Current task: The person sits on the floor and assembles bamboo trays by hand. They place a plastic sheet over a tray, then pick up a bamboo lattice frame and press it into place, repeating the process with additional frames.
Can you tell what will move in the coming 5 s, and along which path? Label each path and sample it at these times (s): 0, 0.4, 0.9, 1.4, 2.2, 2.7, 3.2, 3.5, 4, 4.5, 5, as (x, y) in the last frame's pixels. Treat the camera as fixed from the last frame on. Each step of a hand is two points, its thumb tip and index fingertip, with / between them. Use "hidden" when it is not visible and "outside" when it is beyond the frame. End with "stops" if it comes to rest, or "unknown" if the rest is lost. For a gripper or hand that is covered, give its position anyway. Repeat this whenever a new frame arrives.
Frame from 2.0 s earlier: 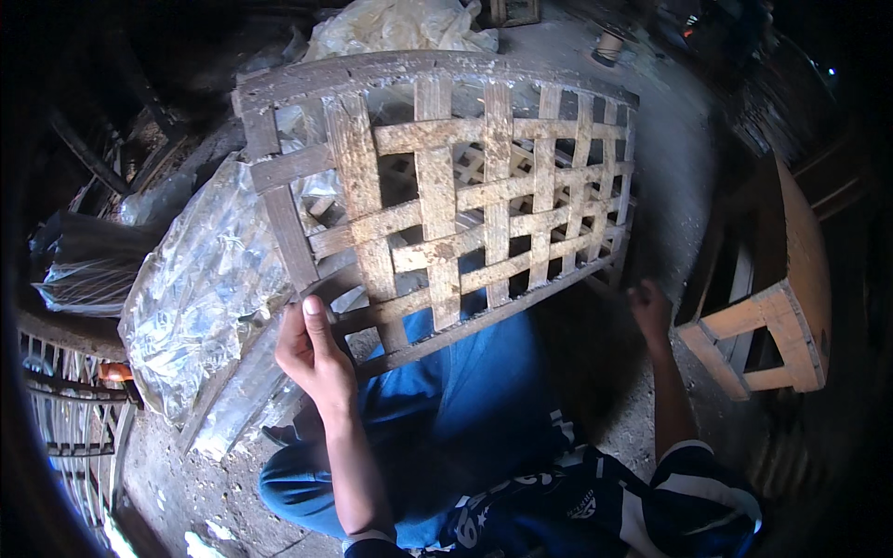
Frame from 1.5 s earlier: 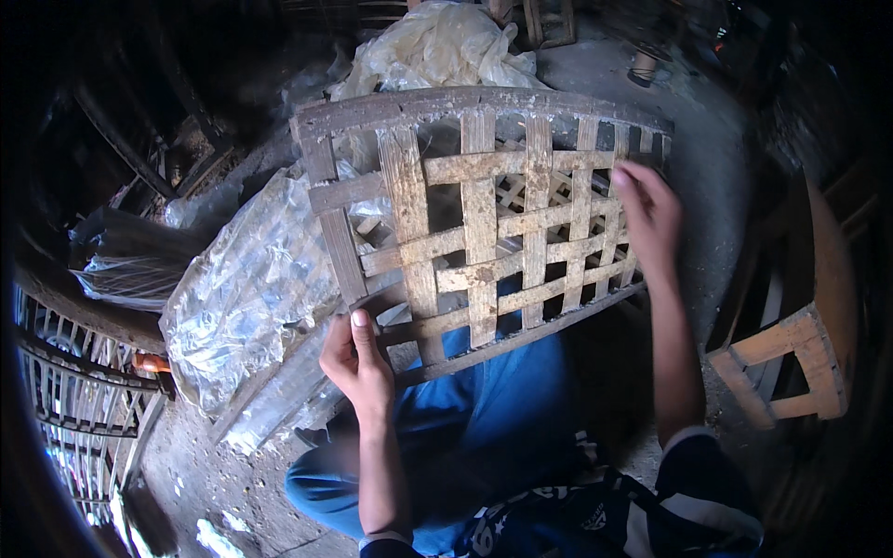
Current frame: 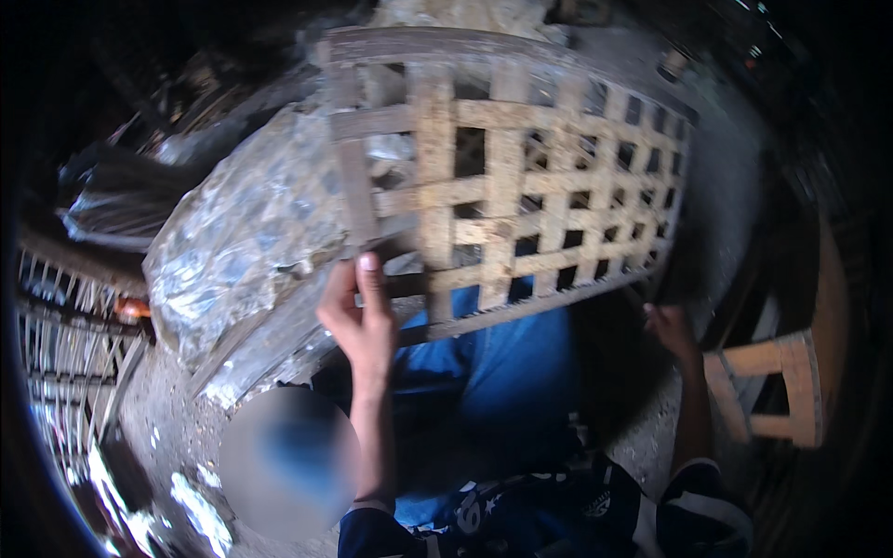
woven bamboo lattice tray: (516, 188) (546, 187) (539, 186) (533, 186) (530, 194) (534, 204) (526, 198) (525, 196) (522, 194) (530, 200) (528, 201)
left hand: (364, 257)/(377, 283) (353, 254)/(371, 282) (356, 257)/(370, 287) (364, 267)/(375, 266) (363, 265)/(375, 276) (376, 273)/(384, 263) (369, 265)/(381, 276) (368, 261)/(380, 273) (365, 256)/(379, 279) (366, 258)/(379, 279) (380, 263)/(382, 281)
right hand: (648, 316)/(649, 315) (656, 284)/(660, 274) (624, 279)/(624, 264) (628, 277)/(630, 272) (630, 294)/(634, 269) (628, 287)/(628, 279) (623, 280)/(623, 274) (620, 281)/(620, 279) (644, 267)/(633, 271) (628, 305)/(625, 282) (605, 290)/(604, 276)

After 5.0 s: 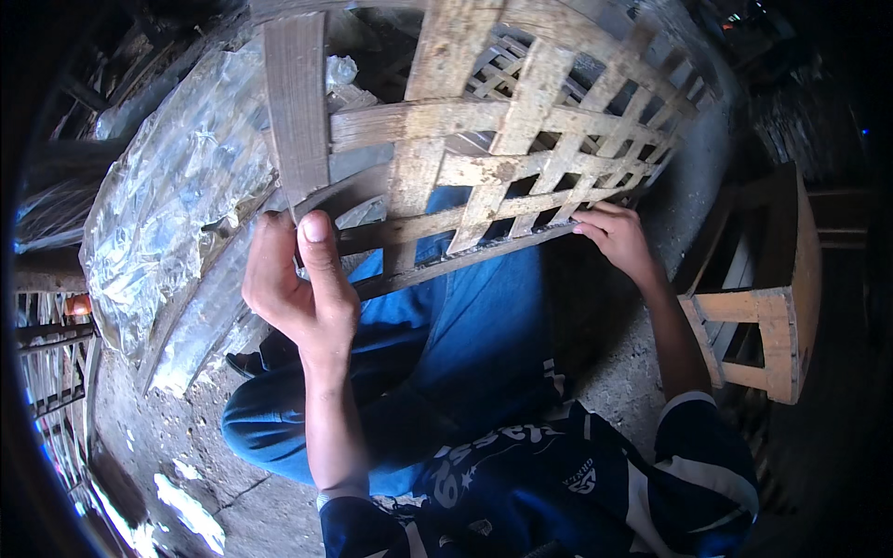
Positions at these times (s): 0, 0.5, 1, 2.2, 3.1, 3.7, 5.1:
woven bamboo lattice tray: (495, 126) (499, 124) (500, 123) (527, 107) (514, 117) (520, 115) (520, 100)
left hand: (311, 207)/(318, 230) (305, 211)/(319, 222) (310, 209)/(318, 228) (290, 203)/(310, 238) (280, 214)/(305, 219) (283, 207)/(304, 240) (293, 207)/(308, 237)
right hand: (578, 229)/(576, 213) (578, 223)/(574, 216) (566, 222)/(566, 222) (673, 204)/(677, 197) (699, 112)/(694, 96) (714, 100)/(700, 90) (699, 85)/(713, 79)

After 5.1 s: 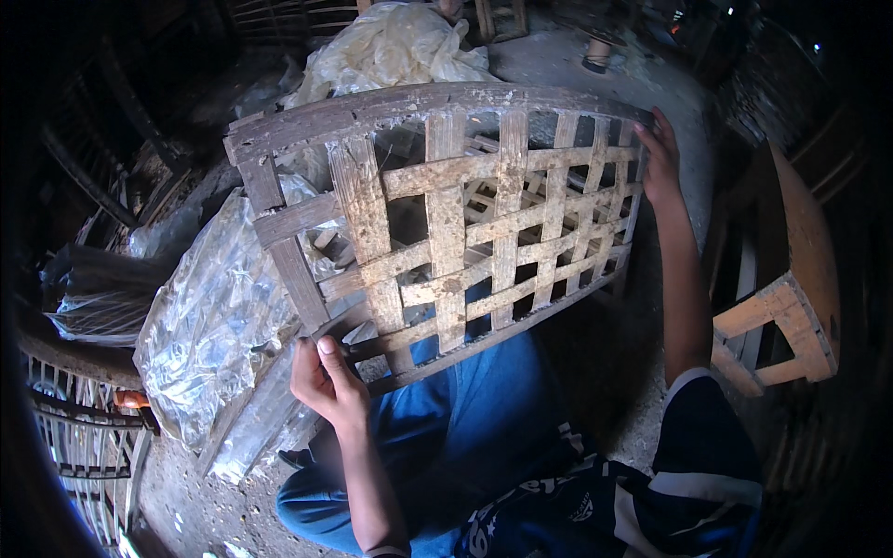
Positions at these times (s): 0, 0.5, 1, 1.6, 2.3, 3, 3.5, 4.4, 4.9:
woven bamboo lattice tray: (474, 216) (478, 223) (472, 230) (474, 221) (474, 226) (404, 195) (236, 290) (253, 296) (245, 295)
left hand: (319, 335)/(335, 355) (322, 335)/(338, 349) (320, 341)/(335, 355) (331, 336)/(342, 357) (322, 334)/(338, 348) (210, 326)/(230, 319) (139, 425)/(151, 425) (179, 417)/(160, 401) (189, 416)/(183, 404)
right hand: (638, 124)/(652, 109) (665, 140)/(665, 126) (665, 144)/(688, 136) (599, 124)/(598, 95) (635, 129)/(649, 99) (611, 145)/(606, 136) (313, 172)/(314, 171) (475, 370)/(453, 336) (488, 337)/(475, 288)

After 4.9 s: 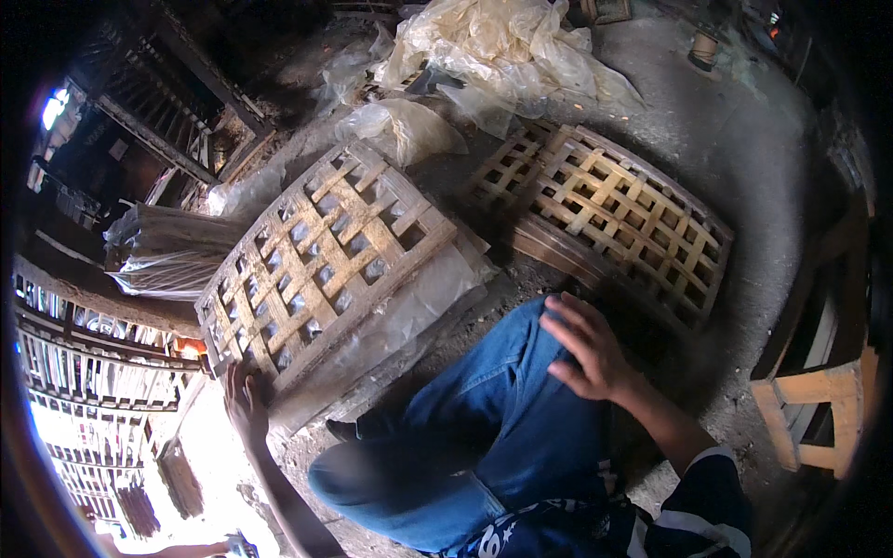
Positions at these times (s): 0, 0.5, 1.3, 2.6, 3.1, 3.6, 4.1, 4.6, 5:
woven bamboo lattice tray: (321, 262) (329, 283) (319, 272) stops
translucent plastic sheet: (479, 107) (479, 107) (485, 95) (224, 153) (231, 256) (273, 225) (277, 251) (285, 274) (296, 282)
left hand: (246, 378)/(242, 364) (248, 396)/(237, 382) (253, 394)/(239, 378) (267, 380)/(244, 365) (264, 377)/(237, 363) (235, 366)/(190, 360) (282, 317)/(264, 292) (261, 388)/(255, 371) (264, 406)/(257, 388)
right hand: (553, 362)/(552, 309) (512, 139)/(514, 134) (511, 68)/(516, 61) (163, 190)/(159, 191) (338, 320)/(341, 318) (369, 301)/(372, 299) (373, 305)/(378, 301) (422, 245)/(395, 245) (433, 251)/(416, 251)

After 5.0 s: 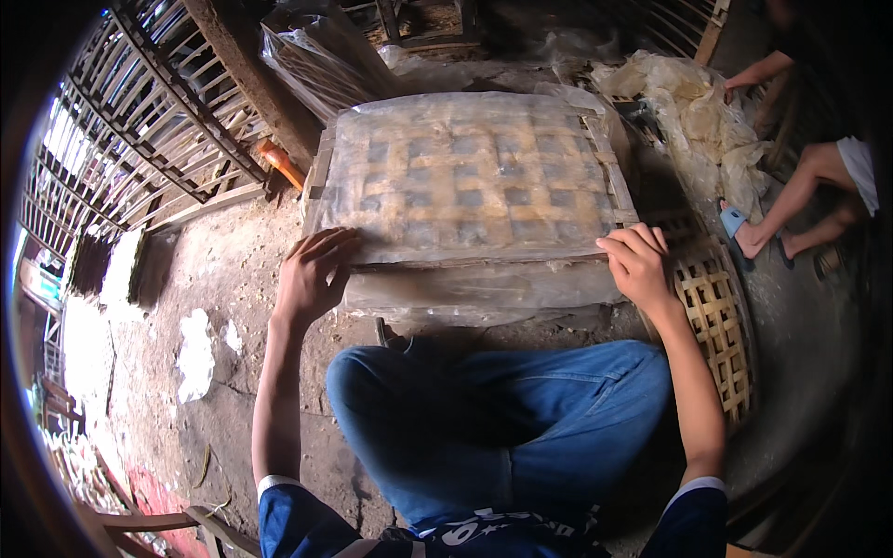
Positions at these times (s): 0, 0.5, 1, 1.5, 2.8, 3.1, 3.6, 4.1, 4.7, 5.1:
woven bamboo lattice tray: (714, 328) (714, 328) (714, 328) (714, 328) (714, 328) (714, 328) (714, 328) (714, 328) (713, 328) (708, 306)
left hand: (348, 261)/(357, 240) (333, 283)/(321, 235) (378, 347)/(377, 324) (377, 289)/(352, 230) (376, 299)/(365, 247) (375, 297)/(363, 244) (351, 307)/(284, 267) (346, 309)/(314, 280) (323, 377)/(322, 360) (337, 376)/(322, 355)
right hand: (612, 253)/(604, 243) (664, 296)/(680, 271) (680, 374)/(690, 359) (608, 298)/(626, 229) (586, 268)/(581, 221) (580, 269)/(580, 222) (595, 314)/(602, 290) (593, 305)/(597, 284) (665, 361)/(684, 341) (691, 350)/(704, 324)

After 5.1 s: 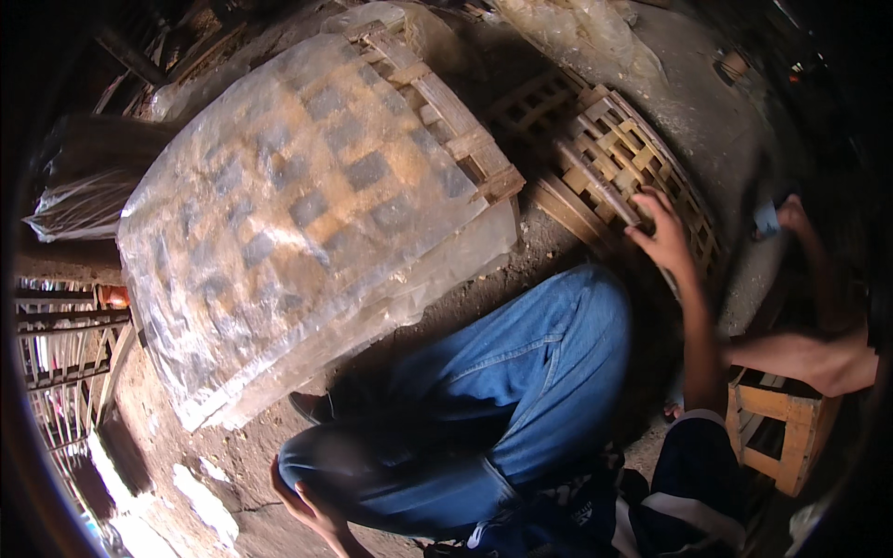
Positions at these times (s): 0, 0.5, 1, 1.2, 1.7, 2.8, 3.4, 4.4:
woven bamboo lattice tray: (635, 181) (681, 125) (680, 126) (685, 133) (696, 139) hidden (806, 504) (775, 419)
left hand: (295, 483)/(273, 461) (294, 462)/(276, 441) (293, 455)/(276, 437) (296, 455)/(280, 438) (283, 477)/(272, 464) (489, 364)/(483, 336) (498, 373)/(489, 351) (428, 329)/(439, 317)
right hand: (632, 230)/(635, 197) (727, 109)/(718, 106) (729, 107)/(737, 89) (743, 129)/(750, 109) (765, 154)/(775, 142) (812, 271)/(835, 240) (760, 168)/(764, 164) (710, 311)/(713, 304)

